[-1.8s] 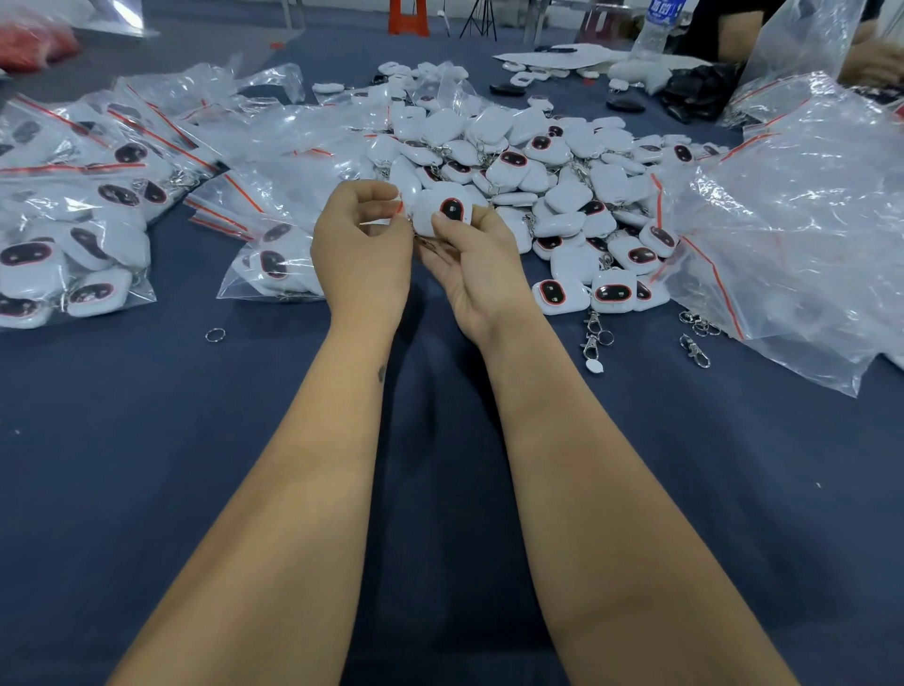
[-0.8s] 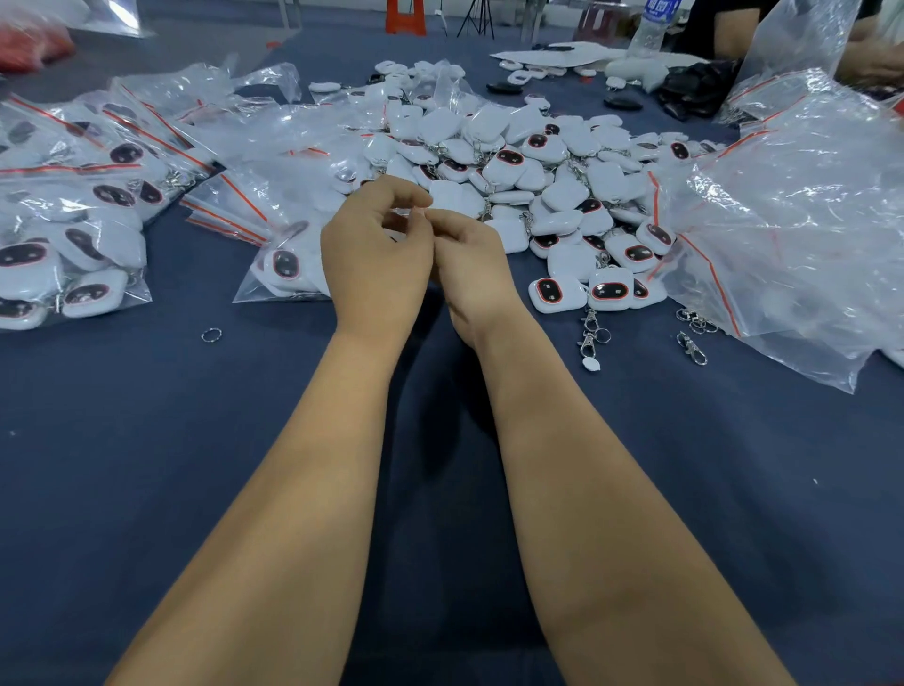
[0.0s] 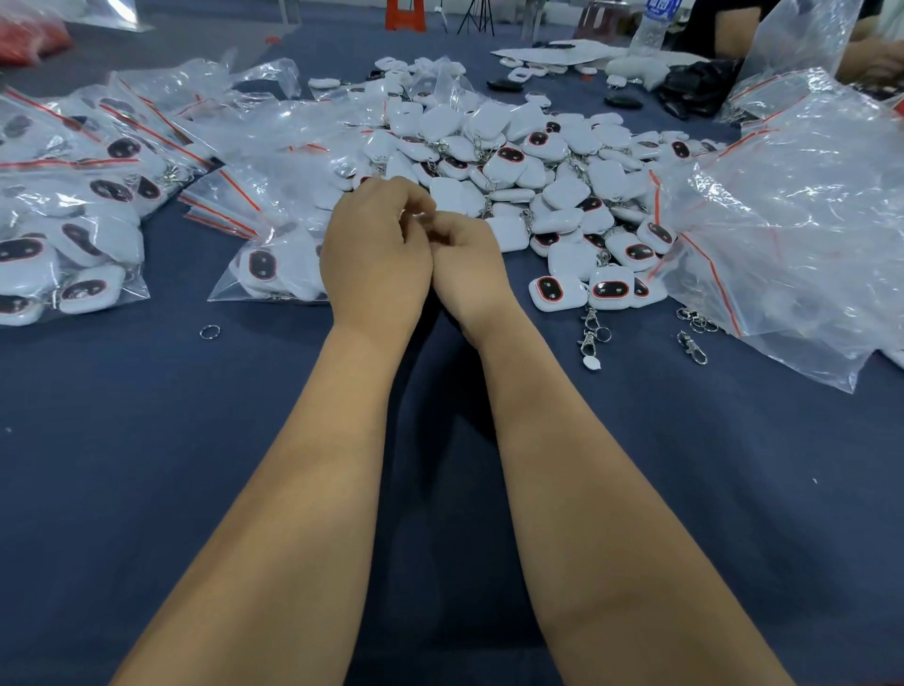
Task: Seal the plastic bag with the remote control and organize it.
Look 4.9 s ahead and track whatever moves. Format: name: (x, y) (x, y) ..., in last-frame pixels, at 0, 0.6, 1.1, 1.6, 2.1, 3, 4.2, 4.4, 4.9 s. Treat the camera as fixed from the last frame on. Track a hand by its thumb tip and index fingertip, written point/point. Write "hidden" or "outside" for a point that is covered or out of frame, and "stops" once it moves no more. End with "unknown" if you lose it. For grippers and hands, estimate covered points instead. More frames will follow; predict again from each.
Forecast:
clear zip bag of white remotes: (294, 255) (290, 259) (288, 260) (288, 260) (288, 260) (288, 260) (283, 262) (277, 261) (274, 261)
white keychain remote: (506, 232) (460, 238) (453, 243) (441, 214) (434, 221) (433, 225) (468, 217) (465, 215) (452, 214)
left hand: (398, 226)/(427, 207) (386, 269)/(412, 241) (390, 271)/(410, 250) (404, 213)/(419, 226) (410, 215)/(412, 239) (415, 217)/(418, 239) (402, 238)/(380, 221) (381, 242)/(372, 243) (383, 244)/(372, 254)
right hand: (423, 252)/(392, 250) (457, 268)/(459, 221) (461, 261)/(455, 231) (441, 234)/(427, 225) (429, 235)/(423, 220) (436, 229)/(418, 214) (458, 224)/(467, 212) (453, 225)/(468, 207) (439, 221)/(452, 204)

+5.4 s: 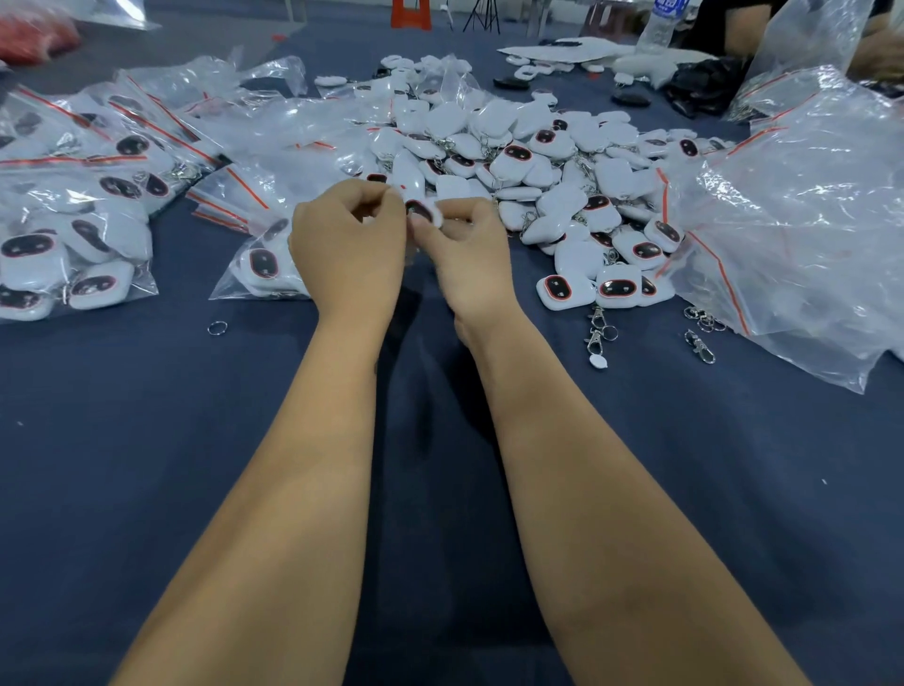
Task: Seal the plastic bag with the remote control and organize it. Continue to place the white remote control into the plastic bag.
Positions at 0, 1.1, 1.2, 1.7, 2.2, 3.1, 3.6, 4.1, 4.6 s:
clear zip bag of white remotes: (285, 255) (452, 233) (452, 241) (452, 297) (435, 277) (437, 279) (439, 289) (430, 283) (431, 280)
left hand: (387, 193)/(402, 191) (381, 210)/(371, 182) (379, 205)/(383, 181) (438, 181)/(473, 226) (376, 180)/(436, 195) (417, 190)/(436, 221) (397, 189)/(399, 219) (371, 191)/(381, 201) (374, 202)/(374, 197)
right hand: (416, 224)/(429, 218) (520, 214)/(531, 192) (530, 221)/(528, 195) (523, 204)/(512, 200) (490, 185)/(478, 208) (460, 202)/(467, 222) (478, 191)/(476, 214) (479, 201)/(478, 210) (489, 205)/(480, 210)

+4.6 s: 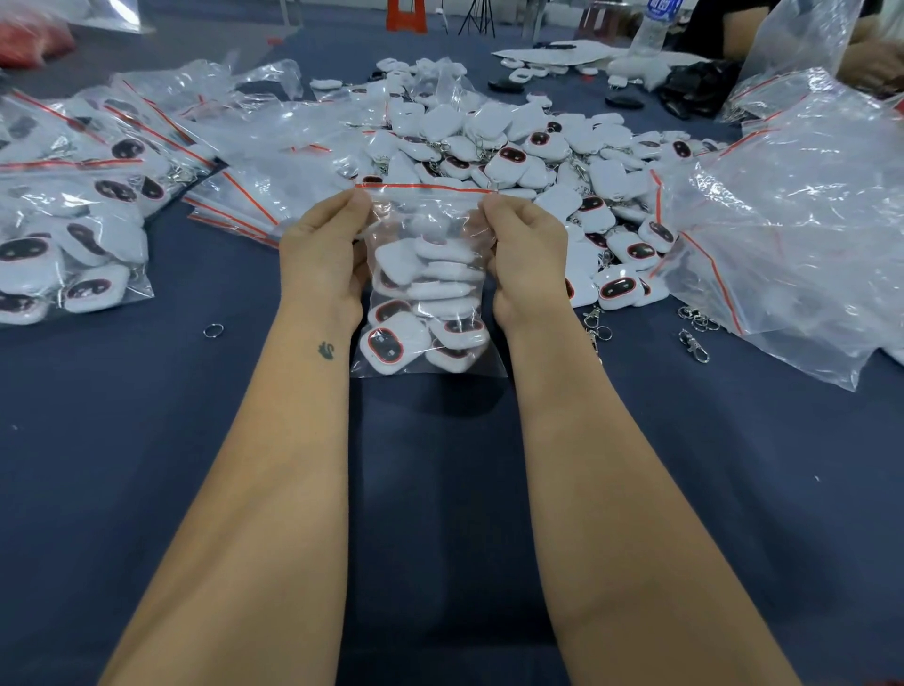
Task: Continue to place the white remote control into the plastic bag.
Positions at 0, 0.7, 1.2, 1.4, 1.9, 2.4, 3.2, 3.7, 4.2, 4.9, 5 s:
clear zip bag of white remotes: (427, 281) (424, 280) (425, 279) (427, 279) (431, 288) (434, 292) (433, 292) (419, 284) (108, 165) (71, 196) (71, 196)
left hand: (369, 204)/(369, 199) (366, 206)/(373, 206) (376, 203)/(382, 207) (384, 207)/(390, 208) (414, 215)/(417, 217) (429, 218)/(426, 222) (384, 202)/(401, 234) (443, 243)/(418, 232) (98, 110)/(42, 75) (393, 235)/(418, 231) (413, 242)/(421, 240)
right hand: (484, 206)/(475, 212) (464, 217)/(460, 221) (446, 216)/(452, 212) (443, 219)/(476, 199) (440, 220)/(480, 191) (425, 220)/(473, 189) (473, 202)/(446, 236) (485, 187)/(449, 208) (173, 163)/(190, 159) (430, 244)/(413, 231) (437, 244)/(422, 227)

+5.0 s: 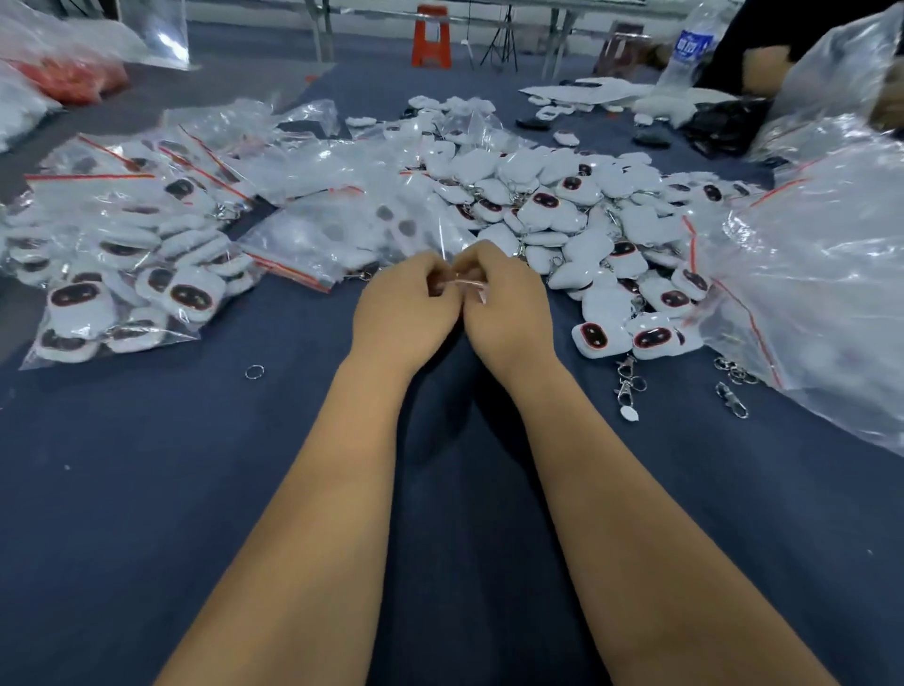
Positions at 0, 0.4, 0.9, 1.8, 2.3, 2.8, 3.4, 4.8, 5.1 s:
clear zip bag with red strip: (388, 226) (374, 233) (382, 278) (381, 265) (410, 246) (409, 230) (403, 233) (370, 265) (365, 266)
white keychain remote: hidden hidden hidden (464, 302) (464, 302) (464, 302) (467, 288) (462, 276) (459, 273)
left hand: (447, 287)/(455, 285) (407, 248)/(415, 243) (456, 282)/(462, 263) (407, 252)/(417, 247) (409, 266)/(437, 239) (409, 267)/(452, 234) (436, 284)/(463, 261) (431, 260)/(448, 274) (428, 259)/(441, 272)
right hand: (470, 289)/(457, 272) (451, 278)/(443, 286) (468, 264)/(451, 280) (486, 268)/(476, 286) (492, 297)/(477, 284) (497, 250)/(479, 255) (481, 270)/(478, 273) (454, 279)/(455, 259) (451, 269)/(452, 256)

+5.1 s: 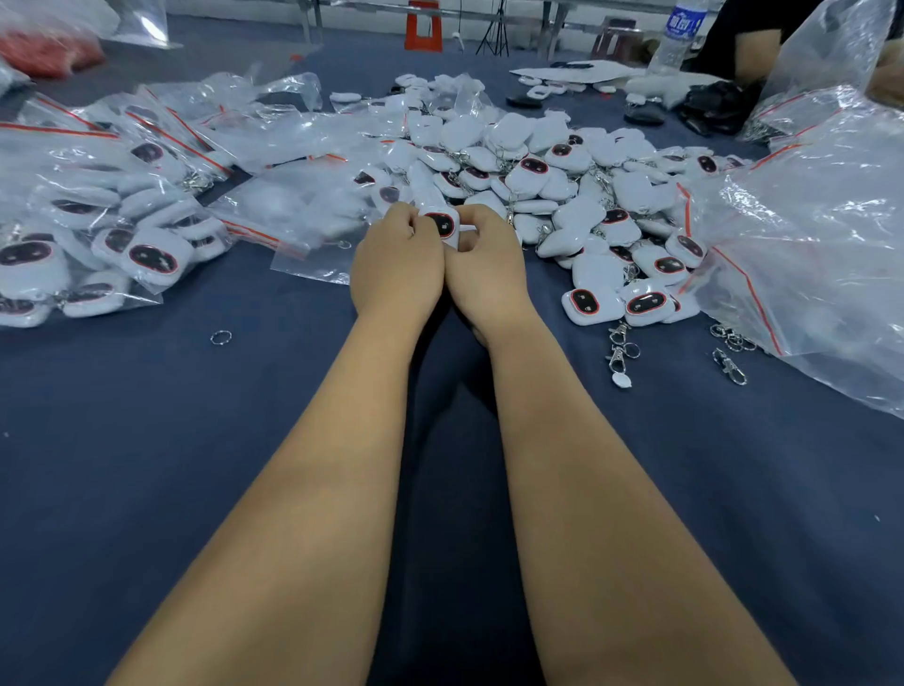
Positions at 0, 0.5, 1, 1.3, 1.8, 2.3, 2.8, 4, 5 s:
white keychain remote: (441, 229) (444, 232) (454, 227) (453, 228) (455, 225) (465, 191) (445, 207) hidden hidden
left hand: (411, 222)/(425, 236) (426, 217)/(440, 224) (440, 213)/(441, 231) (440, 210)/(447, 225) (417, 221)/(443, 210) (430, 234)/(417, 194) (434, 210)/(442, 196) (401, 244)/(432, 229) (417, 232)/(414, 237)
right hand: (435, 233)/(436, 221) (446, 225)/(436, 216) (456, 223)/(443, 219) (455, 225)/(441, 212) (458, 218)/(454, 212) (471, 200)/(483, 195) (446, 216)/(462, 213) (484, 242)/(461, 217) (442, 252)/(436, 230)

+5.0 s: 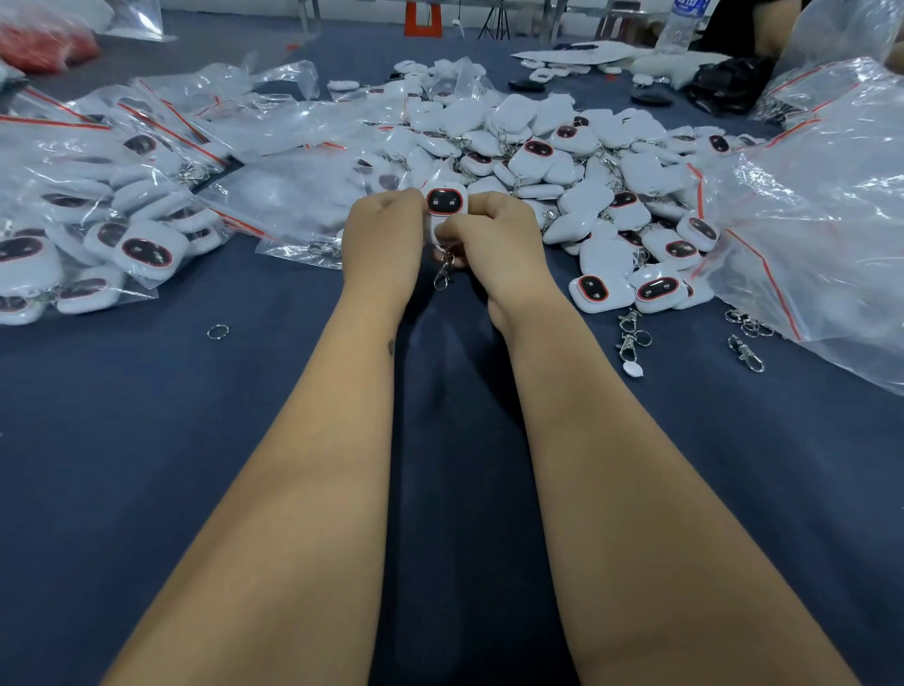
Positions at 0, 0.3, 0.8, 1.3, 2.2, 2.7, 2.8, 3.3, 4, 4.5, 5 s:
white keychain remote: (445, 212) (448, 211) (454, 215) (454, 217) (415, 173) (456, 198) (455, 199) hidden hidden hidden hidden
white keychain remote: hidden hidden hidden hidden hidden hidden hidden hidden (511, 232) (479, 234) (473, 218)
left hand: (417, 219)/(414, 224) (436, 205)/(426, 228) (449, 203)/(435, 234) (444, 204)/(438, 228) (404, 182)/(405, 194) (420, 208)/(431, 177) (429, 216)/(425, 161) (427, 203)/(421, 144) (415, 208)/(428, 174) (387, 232)/(414, 205) (411, 222)/(444, 207)
right hand: (443, 240)/(437, 216) (440, 227)/(440, 206) (452, 213)/(448, 208) (450, 217)/(450, 212) (458, 212)/(462, 195) (500, 195)/(503, 182) (501, 195)/(504, 182) (445, 214)/(425, 206) (440, 250)/(404, 229) (479, 253)/(470, 209) (489, 195)/(476, 187)

